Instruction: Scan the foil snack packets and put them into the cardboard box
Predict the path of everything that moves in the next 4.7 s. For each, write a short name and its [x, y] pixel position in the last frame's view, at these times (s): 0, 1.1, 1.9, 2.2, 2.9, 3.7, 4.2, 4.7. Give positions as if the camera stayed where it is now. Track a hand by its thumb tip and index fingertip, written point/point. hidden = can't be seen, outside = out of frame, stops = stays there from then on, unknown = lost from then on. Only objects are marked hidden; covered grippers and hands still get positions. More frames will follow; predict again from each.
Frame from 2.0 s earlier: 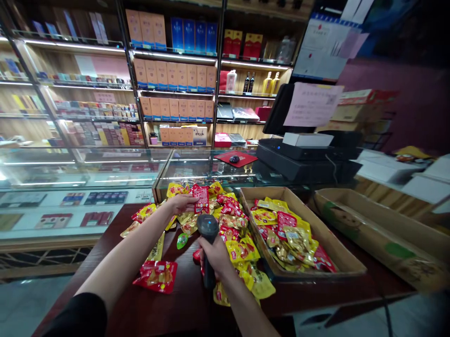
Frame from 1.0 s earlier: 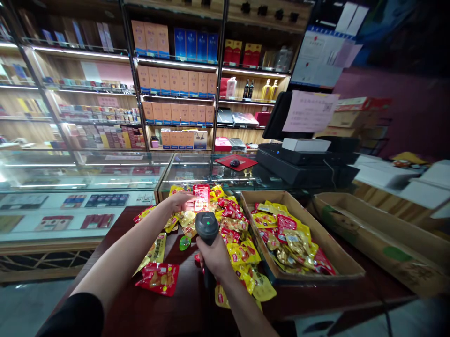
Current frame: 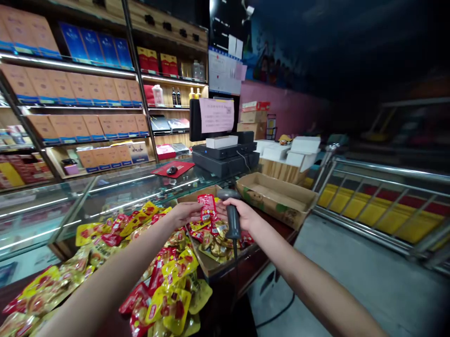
black barcode scanner: [232, 213] [112, 308] [131, 277] [138, 260] [136, 268] [122, 291] [133, 276] [177, 230]
red foil snack packet: [207, 208] [217, 217] stops
red foil snack packet: outside outside [102, 296] [118, 260] [123, 237] [130, 233] [130, 233] [158, 224]
left hand: [205, 205]/[205, 205] [76, 329]/[86, 308] [98, 292]/[101, 297] [110, 260]/[112, 257] [123, 239]/[117, 241] [126, 237]/[118, 240] [123, 238]/[115, 241] [155, 224]/[149, 224]
right hand: [224, 205]/[221, 201] [97, 307]/[94, 303] [119, 272]/[117, 270] [128, 257]/[124, 253] [120, 269]/[124, 263] [105, 295]/[110, 298] [118, 276]/[120, 275] [169, 223]/[166, 221]

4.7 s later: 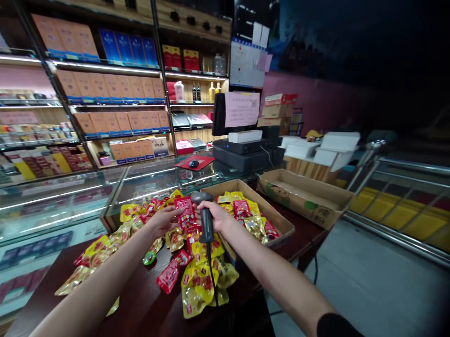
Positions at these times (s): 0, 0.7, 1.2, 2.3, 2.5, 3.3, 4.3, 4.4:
black barcode scanner: [205, 216] [251, 202] [198, 226] [188, 255] [179, 260] [178, 257] [167, 279] [167, 278]
red foil snack packet: [185, 211] [229, 213] stops
red foil snack packet: [172, 272] [172, 272] [172, 272] [178, 270] [173, 269] [167, 241] [162, 221] [162, 221]
left hand: [185, 209]/[179, 209] [225, 194]/[222, 193] [180, 227]/[181, 221] [163, 283]/[172, 258] [159, 279]/[166, 249] [159, 244]/[159, 244] [157, 223]/[152, 224] [158, 223]/[152, 224]
right hand: [198, 209]/[196, 207] [244, 194]/[243, 191] [190, 219]/[188, 216] [178, 250]/[178, 244] [170, 257]/[168, 250] [169, 255]/[168, 248] [152, 278]/[157, 285] [153, 278]/[158, 285]

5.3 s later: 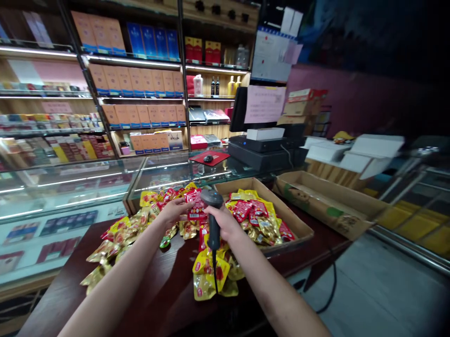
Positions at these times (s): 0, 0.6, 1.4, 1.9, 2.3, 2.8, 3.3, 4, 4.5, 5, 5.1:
black barcode scanner: [213, 216] [273, 199] [193, 227] [173, 223] [175, 221] [190, 216] [195, 228] [190, 242] [192, 242] [197, 228] [198, 219]
red foil snack packet: [195, 205] [240, 212] stops
gold foil snack packet: hidden hidden hidden [160, 220] [163, 219] [174, 213] [176, 201] [178, 202] stops
left hand: [195, 203]/[193, 203] [250, 187]/[243, 186] [168, 215]/[169, 212] [156, 222]/[156, 212] [162, 212]/[162, 214] [172, 212]/[170, 208] [174, 199]/[175, 196] [176, 199]/[176, 196] [176, 199]/[175, 196] [177, 200]/[178, 197] [179, 201]/[179, 198]
right hand: [205, 210]/[206, 208] [266, 192]/[264, 187] [184, 222]/[183, 216] [166, 218]/[166, 215] [169, 216]/[167, 212] [183, 213]/[182, 208] [183, 224]/[183, 225] [179, 241]/[182, 250] [181, 241]/[184, 248] [187, 226]/[188, 225] [188, 217]/[189, 214]

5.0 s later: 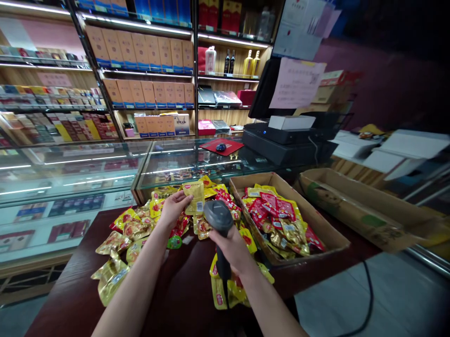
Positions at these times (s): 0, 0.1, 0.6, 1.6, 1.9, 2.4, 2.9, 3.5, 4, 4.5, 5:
black barcode scanner: [220, 234] [220, 223] [222, 207] [301, 200] [245, 202] [195, 222] [193, 218] [208, 212] [216, 212] [200, 247] [198, 253]
gold foil snack packet: [194, 198] [196, 199] [203, 206] hidden hidden hidden hidden hidden hidden hidden hidden
red foil snack packet: hidden hidden [183, 226] [183, 226] [183, 226] [176, 225] [174, 219] [193, 216] [191, 207] [191, 197] [188, 198]
left hand: [193, 197]/[192, 192] [195, 197]/[194, 194] [199, 201]/[199, 199] [260, 184]/[256, 183] [210, 185]/[209, 183] [173, 214]/[173, 211] [180, 222]/[180, 213] [189, 212]/[187, 209] [189, 207]/[183, 204] [189, 198]/[185, 195] [187, 197]/[182, 195]
right hand: [208, 231]/[209, 229] [209, 220]/[208, 215] [216, 200]/[212, 196] [294, 191]/[290, 184] [240, 193]/[235, 187] [186, 217]/[186, 213] [184, 213]/[182, 209] [197, 207]/[200, 204] [205, 206]/[207, 204] [186, 249]/[191, 254] [183, 253]/[189, 256]

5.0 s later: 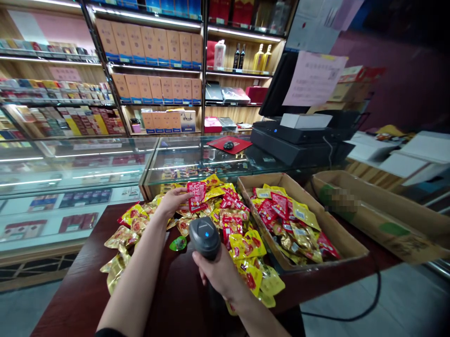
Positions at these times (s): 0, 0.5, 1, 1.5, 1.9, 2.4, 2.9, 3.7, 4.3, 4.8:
black barcode scanner: [207, 254] [209, 254] [217, 243] [270, 210] [312, 190] [260, 200] [192, 203] [211, 218] [222, 217] [218, 218]
red foil snack packet: [196, 196] [197, 197] [198, 197] [233, 201] [267, 211] stops
yellow foil snack packet: hidden hidden hidden hidden hidden hidden [170, 203] [194, 200] [206, 202] [201, 204]
left hand: [196, 196]/[191, 193] [196, 197]/[192, 195] [197, 197]/[192, 195] [240, 196]/[235, 193] [283, 179]/[269, 174] [236, 188]/[228, 184] [162, 197]/[159, 194] [194, 198]/[186, 190] [200, 200]/[196, 189] [203, 210]/[201, 208]
right hand: [192, 253]/[198, 256] [194, 251]/[200, 252] [204, 239]/[206, 235] [256, 199]/[255, 194] [300, 180]/[305, 180] [247, 188]/[251, 188] [181, 196]/[187, 196] [201, 209]/[204, 207] [211, 211]/[214, 207] [208, 212]/[211, 209]

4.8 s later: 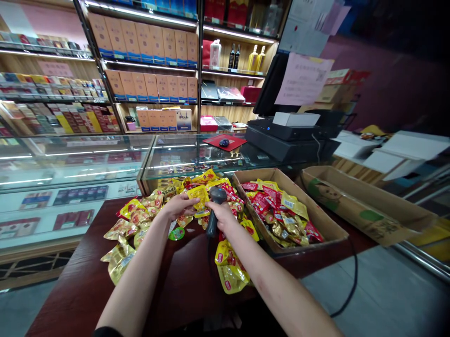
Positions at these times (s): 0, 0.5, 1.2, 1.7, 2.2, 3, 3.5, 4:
black barcode scanner: [214, 209] [209, 226] [202, 248] [218, 221] [236, 201] [325, 199] [251, 195] [220, 201]
yellow foil snack packet: [198, 197] [190, 192] [191, 194] [192, 195] [216, 196] [293, 191] hidden hidden
left hand: [200, 201]/[198, 200] [192, 195]/[189, 197] [192, 195]/[190, 195] [193, 195]/[191, 196] [216, 196]/[212, 193] [288, 182]/[282, 182] [209, 178]/[206, 177] [201, 193]/[203, 188]
right hand: [205, 204]/[208, 201] [196, 219]/[199, 223] [187, 243]/[192, 253] [205, 217]/[205, 213] [229, 190]/[233, 192] [319, 189]/[317, 187] [243, 185]/[240, 183] [212, 193]/[215, 193]

